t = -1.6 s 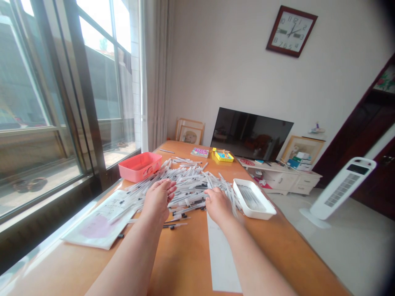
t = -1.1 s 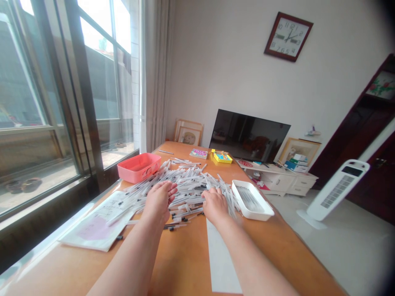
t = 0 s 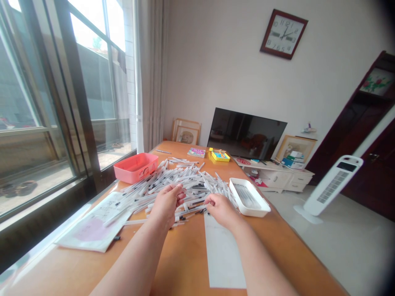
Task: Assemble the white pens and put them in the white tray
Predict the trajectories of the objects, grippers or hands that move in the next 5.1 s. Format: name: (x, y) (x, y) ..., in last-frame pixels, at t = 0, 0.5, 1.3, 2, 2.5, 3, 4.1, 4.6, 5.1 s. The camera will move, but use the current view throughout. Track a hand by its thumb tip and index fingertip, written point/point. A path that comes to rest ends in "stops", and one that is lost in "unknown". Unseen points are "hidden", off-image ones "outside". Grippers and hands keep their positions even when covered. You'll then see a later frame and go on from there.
white pen barrel: (179, 193) (178, 194) (174, 193) (168, 192) (172, 193) (185, 199) (179, 195) (181, 197) (184, 195)
thin pen refill: hidden hidden (184, 221) (224, 188) (217, 194) (196, 195) hidden hidden hidden
left hand: (185, 184)/(183, 187) (184, 185)/(182, 187) (179, 183)/(176, 187) (170, 182)/(167, 184) (173, 184)/(172, 186) (188, 190)/(186, 191) (178, 188)/(177, 189) (181, 189)/(180, 189) (182, 188)/(182, 190)
right hand: (209, 206)/(205, 205) (199, 217)/(195, 218) (194, 221)/(194, 223) (220, 195)/(221, 191) (217, 197)/(218, 193) (207, 196)/(206, 196) (191, 225)/(188, 227) (205, 193)/(204, 192) (204, 192)/(204, 192)

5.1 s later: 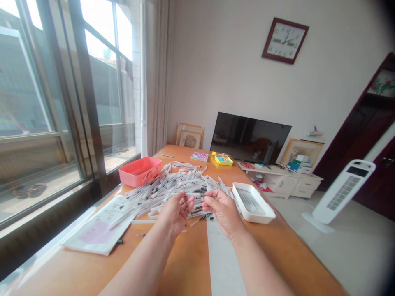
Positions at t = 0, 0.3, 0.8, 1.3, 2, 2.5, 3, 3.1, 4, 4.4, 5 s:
white pen barrel: (187, 199) (188, 198) (188, 198) (189, 198) (197, 195) (196, 195) (196, 194) (197, 194) (199, 194) (199, 193) (202, 193)
left hand: (185, 192)/(185, 194) (187, 193)/(185, 194) (188, 192)/(185, 195) (188, 192)/(185, 195) (193, 193)/(190, 195) (191, 193)/(189, 194) (191, 192)/(189, 193) (192, 192)/(190, 193) (193, 191)/(192, 192) (195, 190)/(194, 192) (193, 188)/(196, 190)
right hand: (207, 196)/(207, 196) (206, 197)/(206, 197) (206, 197)/(206, 197) (205, 198)/(205, 198) (210, 192)/(209, 209) (209, 194)/(208, 204) (208, 195)/(208, 202) (209, 194)/(208, 204) (213, 191)/(209, 203) (211, 192)/(211, 204) (213, 190)/(214, 202)

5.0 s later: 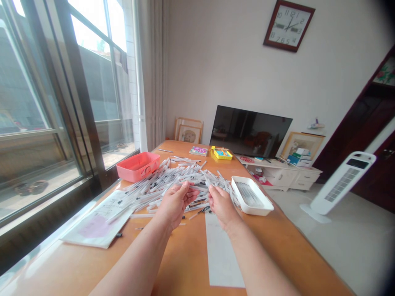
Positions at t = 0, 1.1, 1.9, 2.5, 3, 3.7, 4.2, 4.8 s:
white pen barrel: (199, 187) (196, 195) (188, 185) (183, 190) (183, 190) (190, 190) (192, 190) (197, 188)
left hand: (190, 182)/(193, 185) (203, 194)/(201, 201) (193, 188)/(190, 191) (189, 187)/(182, 188) (189, 186)/(180, 188) (190, 183)/(186, 188) stops
right hand: (210, 184)/(211, 195) (218, 186)/(217, 192) (216, 211)/(214, 206) (204, 200)/(205, 198) (202, 199)/(203, 197) (201, 196)/(201, 196) (201, 194)/(202, 196) (205, 193)/(204, 199)

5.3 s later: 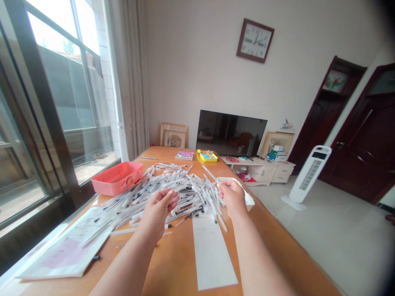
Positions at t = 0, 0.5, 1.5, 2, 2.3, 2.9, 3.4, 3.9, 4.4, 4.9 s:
white pen barrel: (211, 174) (235, 191) hidden hidden hidden hidden hidden hidden hidden hidden
white pen barrel: hidden hidden hidden hidden hidden hidden (199, 197) (190, 191) (166, 197) (162, 196)
left hand: (175, 191)/(172, 191) (173, 191)/(172, 192) (166, 190)/(164, 190) (161, 189)/(159, 190) (159, 189)/(156, 190) (159, 190)/(158, 190) (163, 190)/(161, 191) (174, 193)/(172, 194) (170, 190)/(169, 196) (167, 189)/(165, 194)
right hand: (221, 183)/(221, 186) (233, 194)/(231, 195) (208, 200)/(206, 200) (192, 211)/(187, 211) (197, 205)/(193, 202) (206, 200)/(206, 203) (202, 203)/(204, 206) (195, 202)/(196, 204) (195, 209)/(191, 207) (188, 209)/(183, 210)

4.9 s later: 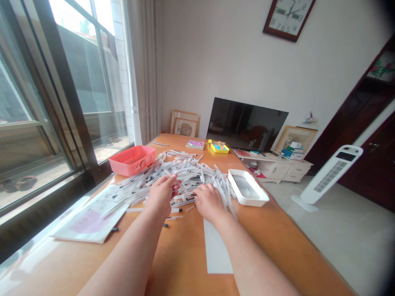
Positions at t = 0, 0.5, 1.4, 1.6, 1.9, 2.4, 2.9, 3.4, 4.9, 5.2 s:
white pen barrel: (175, 181) (174, 181) (184, 188) (189, 191) (191, 197) (196, 206) (196, 205) (195, 204) (200, 198) (200, 198)
thin black pen refill: hidden hidden (211, 186) (216, 187) (223, 170) (222, 172) (214, 174) hidden hidden hidden
left hand: (180, 174)/(178, 179) (180, 174)/(178, 179) (188, 179)/(186, 182) (192, 181)/(192, 184) (198, 186)/(199, 188) (207, 200)/(208, 203) (208, 200)/(208, 203) (205, 197)/(204, 200) (208, 199)/(208, 202) (208, 200)/(208, 205)
right hand: (199, 196)/(194, 196) (201, 201)/(195, 199) (212, 179)/(215, 175) (217, 178)/(216, 175) (218, 177)/(216, 176) (218, 175)/(214, 177) (209, 181)/(209, 188) (217, 188)/(216, 191) (213, 188)/(212, 186) (213, 189)/(212, 187)

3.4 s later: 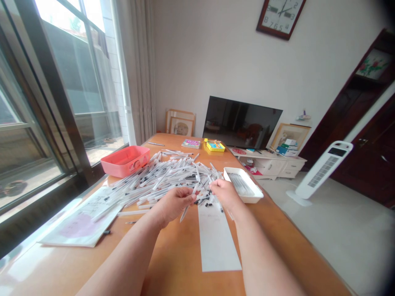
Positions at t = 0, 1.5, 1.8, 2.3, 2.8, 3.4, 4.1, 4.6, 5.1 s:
white pen barrel: (189, 203) (194, 197) (194, 197) (195, 196) (197, 195) (199, 193) (197, 192) (196, 189) (196, 188)
right hand: (211, 187)/(211, 190) (207, 187)/(206, 185) (207, 188)/(205, 186) (206, 189)/(205, 187) (205, 188)/(206, 190) (206, 179)/(206, 190) (204, 180)/(201, 185) (202, 177)/(202, 185) (202, 176)/(202, 185)

